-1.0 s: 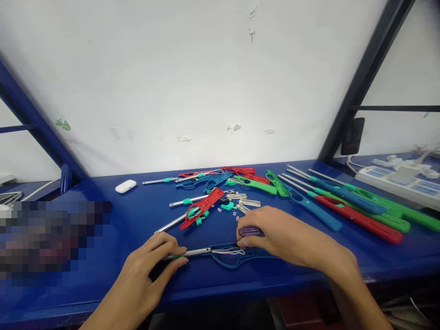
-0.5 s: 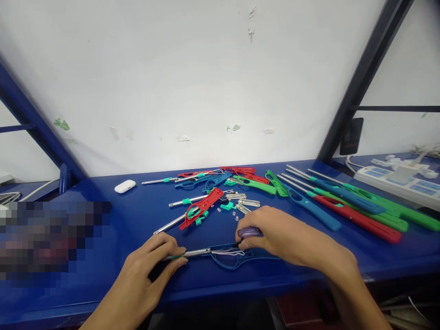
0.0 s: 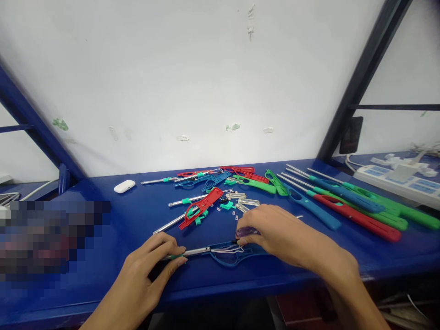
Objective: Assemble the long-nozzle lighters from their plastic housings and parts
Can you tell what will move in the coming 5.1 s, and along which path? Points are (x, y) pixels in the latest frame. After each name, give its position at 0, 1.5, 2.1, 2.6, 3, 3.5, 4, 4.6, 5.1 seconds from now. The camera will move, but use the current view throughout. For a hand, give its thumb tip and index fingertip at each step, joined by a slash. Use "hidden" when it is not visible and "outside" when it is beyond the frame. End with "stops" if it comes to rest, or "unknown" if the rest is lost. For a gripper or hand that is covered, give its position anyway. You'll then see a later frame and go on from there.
green plastic trigger: (228, 205) (228, 205) (226, 206) (214, 210) (210, 241) (215, 238) (220, 247) (227, 260) (218, 241)
metal nozzle with wired igniter: (189, 252) (187, 251) (184, 251) (184, 251) (184, 251) (154, 255) (156, 254) (164, 253) (158, 254)
purple-handled screwdriver: (247, 232) (249, 232) (249, 230) (256, 226) (261, 241) (260, 240) (263, 242) stops
left hand: (183, 256)/(185, 257) (186, 252)/(187, 241) (225, 206)/(225, 195) (209, 216)/(207, 227) (207, 246)/(217, 237) (215, 245)/(223, 224) (216, 253)/(230, 235) (222, 270)/(239, 251) (217, 250)/(221, 224)
right hand: (242, 241)/(243, 246) (243, 243)/(240, 243) (244, 245)/(246, 243) (245, 238)/(246, 238) (247, 246)/(239, 245) (252, 237)/(239, 240) (258, 233)/(240, 234) (257, 235)/(241, 237) (259, 236)/(240, 239)

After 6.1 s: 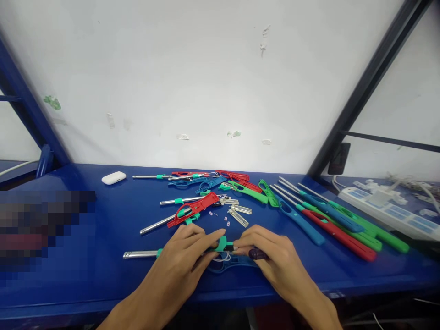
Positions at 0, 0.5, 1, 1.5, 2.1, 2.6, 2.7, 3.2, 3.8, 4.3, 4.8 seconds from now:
green plastic trigger: (221, 244) (222, 243) (219, 237) (211, 244) (210, 238) (215, 240) (216, 240) (216, 241) (218, 244) (211, 233) (168, 277)
metal nozzle with wired igniter: (153, 254) (150, 257) (147, 257) (144, 257) (143, 257) (145, 257) (145, 256) (147, 256) (148, 257) (141, 256) (167, 258)
left hand: (217, 247)/(227, 231) (219, 247)/(224, 239) (210, 239)/(221, 238) (205, 236)/(205, 247) (202, 232)/(214, 225) (202, 233)/(215, 232) (201, 234)/(217, 233) (201, 235)/(217, 236) (207, 237)/(220, 242) (200, 229)/(210, 231) (156, 278)/(165, 271)
right hand: (251, 244)/(234, 251) (241, 245)/(236, 247) (242, 244)/(236, 247) (242, 245)/(234, 248) (241, 247)/(235, 250) (242, 246)/(236, 250) (243, 247)/(237, 251) (244, 245)/(237, 249) (239, 247)/(233, 248) (239, 248)/(236, 251) (248, 250)/(237, 256)

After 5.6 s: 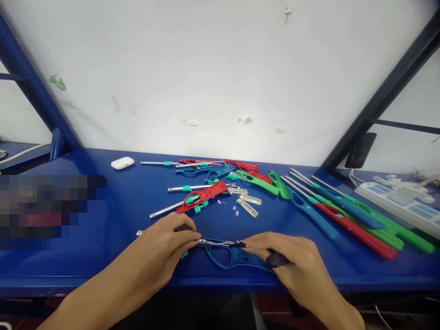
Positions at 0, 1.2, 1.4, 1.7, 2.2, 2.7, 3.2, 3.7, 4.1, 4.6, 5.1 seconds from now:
green plastic trigger: (184, 255) (182, 260) (182, 260) (181, 260) (180, 260) (182, 261) (177, 260) (221, 245) (227, 247) stops
metal nozzle with wired igniter: (201, 241) (200, 233) (200, 235) (200, 235) (200, 234) (200, 235) (172, 232) (158, 231) (160, 232) (162, 229) (166, 224)
purple-handled screwdriver: (276, 260) (273, 260) (272, 259) (272, 261) (271, 262) (270, 262) (268, 261) (266, 259) (266, 257) (267, 263) (268, 272)
left hand: (191, 237)/(204, 243) (186, 233)/(198, 235) (189, 232)/(202, 238) (188, 232)/(203, 240) (184, 231)/(199, 240) (182, 234)/(202, 242) (165, 268)/(178, 251) (201, 234)/(225, 236) (217, 239)/(224, 244) (219, 237)/(222, 246) (213, 233)/(229, 242)
right hand: (262, 248)/(244, 252) (257, 245)/(239, 251) (258, 247)/(238, 251) (253, 251)/(237, 253) (248, 253)/(235, 253) (244, 254)/(235, 252) (245, 249)/(236, 252) (246, 249)/(237, 253) (249, 249)/(237, 254) (251, 254)/(239, 259) (245, 259)/(237, 262)

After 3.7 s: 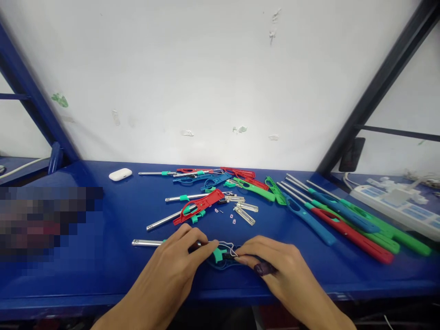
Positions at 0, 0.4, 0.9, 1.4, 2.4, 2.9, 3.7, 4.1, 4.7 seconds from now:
metal nozzle with wired igniter: (155, 243) (157, 244) (160, 241) (163, 235) stops
purple-handled screwdriver: (264, 268) (264, 266) (265, 272) (266, 282) (267, 283) (267, 282) (267, 281) stops
left hand: (199, 244)/(222, 246) (214, 249)/(222, 253) (216, 247)/(220, 256) (210, 243)/(226, 252) (203, 236)/(225, 248) (205, 240)/(225, 249) (213, 247)/(228, 244) (203, 240)/(229, 243) (213, 249)/(234, 245)
right hand: (244, 258)/(234, 263) (247, 258)/(235, 264) (249, 263)/(237, 269) (243, 269)/(236, 273) (241, 267)/(234, 271) (241, 267)/(234, 271) (242, 267)/(236, 270) (244, 262)/(236, 264) (245, 262)/(237, 266)

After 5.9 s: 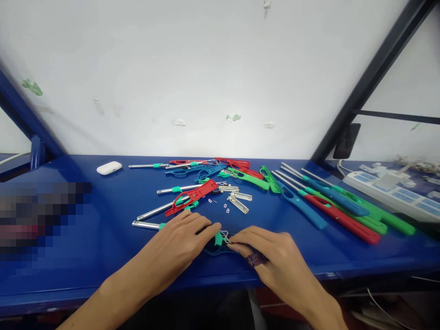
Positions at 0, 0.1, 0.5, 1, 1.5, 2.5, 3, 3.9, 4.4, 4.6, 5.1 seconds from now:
metal nozzle with wired igniter: (155, 225) (155, 225) (155, 226) (152, 229) (145, 229) (136, 235) (136, 237) (138, 236) (141, 231) (142, 233) (146, 235)
blue lighter housing half: (224, 251) (224, 251) (211, 249) (216, 250) (216, 251) (215, 251) (213, 252) (211, 255) (209, 256) (210, 257) (224, 256)
purple-handled screwdriver: (256, 259) (256, 258) (241, 253) (241, 249) (243, 250) (244, 255) (242, 262) (234, 261) (235, 262) (239, 261) (265, 269)
left hand: (199, 231)/(222, 229) (201, 233)/(222, 230) (204, 232)/(220, 232) (205, 228)/(217, 229) (199, 235)/(215, 220) (199, 228)/(202, 237) (199, 229)/(205, 231) (194, 231)/(207, 233) (191, 232)/(211, 233) (196, 237)/(212, 239) (211, 247)/(213, 246)
right hand: (239, 246)/(228, 247) (238, 245)/(227, 242) (226, 246)/(217, 227) (229, 239)/(216, 230) (232, 239)/(216, 231) (224, 243)/(212, 234) (224, 244)/(212, 237) (225, 249)/(216, 243) (230, 251)/(218, 249) (234, 252)/(213, 243) (249, 255)/(228, 254)

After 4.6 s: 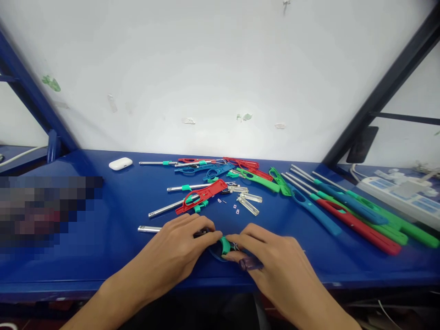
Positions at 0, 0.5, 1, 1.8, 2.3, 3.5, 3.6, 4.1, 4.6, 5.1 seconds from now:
metal nozzle with wired igniter: (154, 229) (158, 231) (163, 232) (165, 232) (163, 236) (164, 240) (164, 240) (164, 240) (163, 241) (143, 246)
blue lighter housing half: (221, 258) (236, 258) (238, 257) (243, 256) (245, 245) (238, 251) (238, 251) (236, 252) (235, 254) (239, 251)
purple-handled screwdriver: (250, 263) (278, 274) (274, 270) (269, 252) (264, 247) (273, 257) (273, 259) (266, 253) (271, 270) (272, 270)
left hand: (207, 237)/(223, 240) (223, 248)/(224, 247) (226, 249)/(233, 248) (227, 250)/(235, 247) (226, 248)/(236, 245) (229, 243)/(232, 243) (228, 244)/(233, 243) (227, 240)/(232, 240) (232, 243)/(231, 244) (209, 245)/(220, 225)
right hand: (244, 254)/(223, 243) (260, 258)/(239, 255) (277, 264)/(240, 252) (266, 244)/(241, 242) (254, 233)/(242, 231) (275, 257)/(239, 249) (278, 260)/(238, 248) (278, 262)/(242, 252) (256, 253)/(240, 255) (247, 253)/(240, 246)

